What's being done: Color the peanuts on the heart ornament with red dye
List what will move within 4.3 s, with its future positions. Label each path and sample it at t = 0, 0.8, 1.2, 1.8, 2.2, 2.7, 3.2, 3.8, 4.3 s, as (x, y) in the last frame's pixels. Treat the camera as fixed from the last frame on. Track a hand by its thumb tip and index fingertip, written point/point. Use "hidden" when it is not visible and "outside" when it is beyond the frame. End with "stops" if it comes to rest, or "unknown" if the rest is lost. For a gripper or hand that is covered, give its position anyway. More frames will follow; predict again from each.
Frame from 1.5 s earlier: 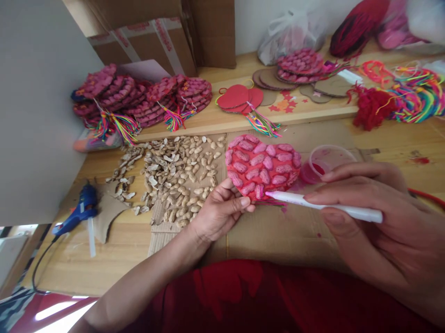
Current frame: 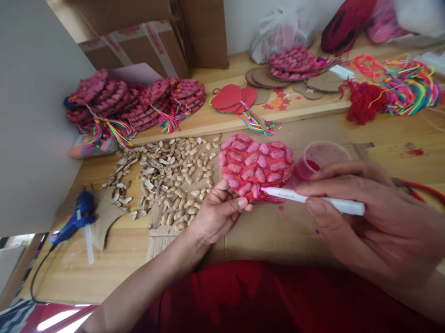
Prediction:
white marker pen: (313, 199) (315, 193) (313, 202) (312, 206) (301, 207) (302, 207) (296, 215) (297, 212) (299, 208)
left hand: (254, 202)/(245, 185) (252, 201)/(243, 185) (254, 200)/(244, 178) (250, 196)/(240, 175) (248, 195)/(239, 180) (245, 192)/(237, 180) (244, 192)/(236, 180) (244, 192)/(235, 184) (247, 195)/(241, 182)
right hand: (308, 202)/(303, 191) (311, 191)/(307, 183) (304, 201)/(301, 193) (305, 208)/(298, 197) (295, 210)/(292, 200) (295, 210)/(294, 197) (292, 219)/(287, 208) (293, 222)/(289, 207) (292, 211)/(289, 199)

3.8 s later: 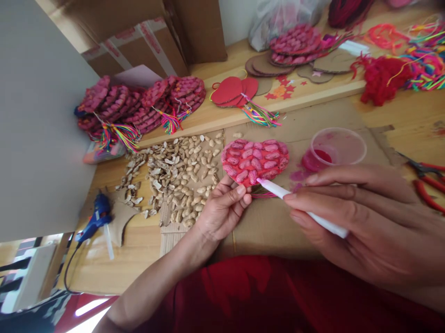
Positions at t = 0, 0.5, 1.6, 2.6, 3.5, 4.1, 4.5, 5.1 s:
pink peanut heart ornament: (254, 161) (258, 162) (265, 165) (258, 164) (257, 161) (254, 159) (247, 157) (243, 157)
white marker pen: (302, 206) (305, 203) (340, 174) (324, 190) (333, 202) outside (382, 130) (346, 139)
left hand: (248, 188)/(239, 180) (251, 191)/(244, 178) (257, 196)/(246, 183) (260, 196)/(247, 175) (259, 194)/(246, 177) (252, 192)/(244, 174) (247, 186)/(238, 171) (245, 186)/(236, 169)
right hand: (300, 217)/(293, 202) (298, 206)/(293, 194) (337, 168)/(325, 166) (311, 192)/(305, 182) (323, 206)/(319, 194) outside (397, 129)/(403, 125) (348, 146)/(368, 129)

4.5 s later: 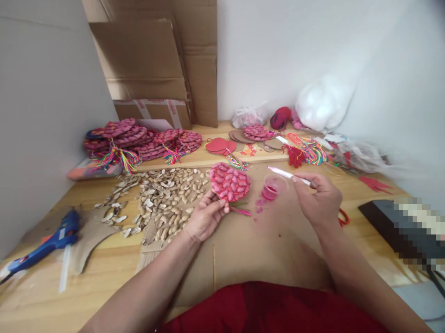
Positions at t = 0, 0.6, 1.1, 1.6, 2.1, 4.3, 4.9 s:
white marker pen: (290, 176) (280, 180) (277, 181) (278, 185) (278, 185) (285, 149) (290, 151)
clear plastic cup of red dye: (273, 188) (273, 188) (273, 188) (273, 188) (272, 187) (282, 157) (284, 156)
right hand: (294, 176)/(298, 175) (281, 183)/(288, 176) (286, 182)/(292, 177) (266, 242)/(266, 238) (275, 182)/(286, 166) (279, 150)/(285, 145) (272, 175)/(275, 177)

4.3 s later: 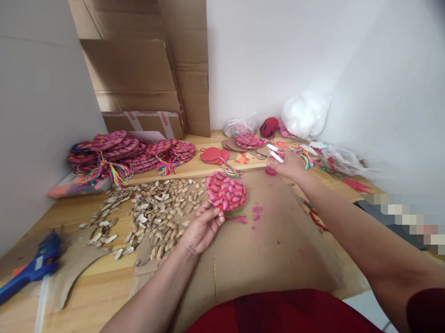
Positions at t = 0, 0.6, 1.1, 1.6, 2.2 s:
pink peanut heart ornament: (226, 191) (229, 191) (241, 198) (261, 210) (273, 232)
left hand: (222, 209)/(218, 201) (221, 210)/(218, 201) (229, 218)/(227, 207) (247, 235)/(243, 220) (257, 259)/(247, 243)
right hand: (271, 157)/(276, 152) (267, 182)/(269, 183) (271, 222)/(260, 209) (284, 243)/(269, 226) (292, 262)/(274, 238)

